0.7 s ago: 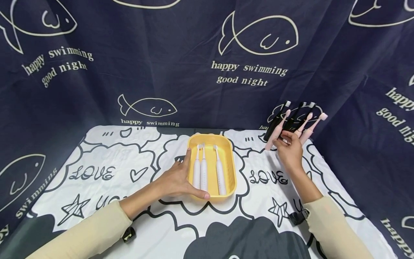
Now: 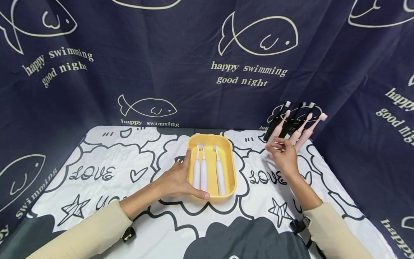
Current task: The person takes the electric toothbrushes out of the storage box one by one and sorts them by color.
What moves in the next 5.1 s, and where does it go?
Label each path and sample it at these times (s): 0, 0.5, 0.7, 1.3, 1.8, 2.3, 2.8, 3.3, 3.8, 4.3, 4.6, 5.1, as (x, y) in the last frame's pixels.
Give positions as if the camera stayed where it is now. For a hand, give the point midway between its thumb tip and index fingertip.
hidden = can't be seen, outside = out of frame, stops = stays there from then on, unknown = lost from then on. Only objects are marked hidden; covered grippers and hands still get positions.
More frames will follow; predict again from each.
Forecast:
left hand: (202, 170) (202, 170) (202, 170) (202, 171) (202, 170) (202, 170) (202, 170) (202, 171) (202, 171) (203, 164) (201, 160) (209, 159)
right hand: (275, 142) (260, 148) (251, 151) (233, 158) (227, 168) stops

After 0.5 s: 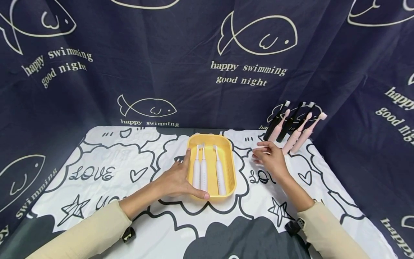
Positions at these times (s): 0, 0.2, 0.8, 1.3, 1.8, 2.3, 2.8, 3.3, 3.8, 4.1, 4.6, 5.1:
left hand: (202, 170) (201, 170) (202, 171) (201, 170) (202, 170) (201, 170) (201, 170) (201, 171) (202, 164) (200, 160) (208, 159) (217, 159)
right hand: (260, 147) (251, 151) (232, 157) (227, 168) stops

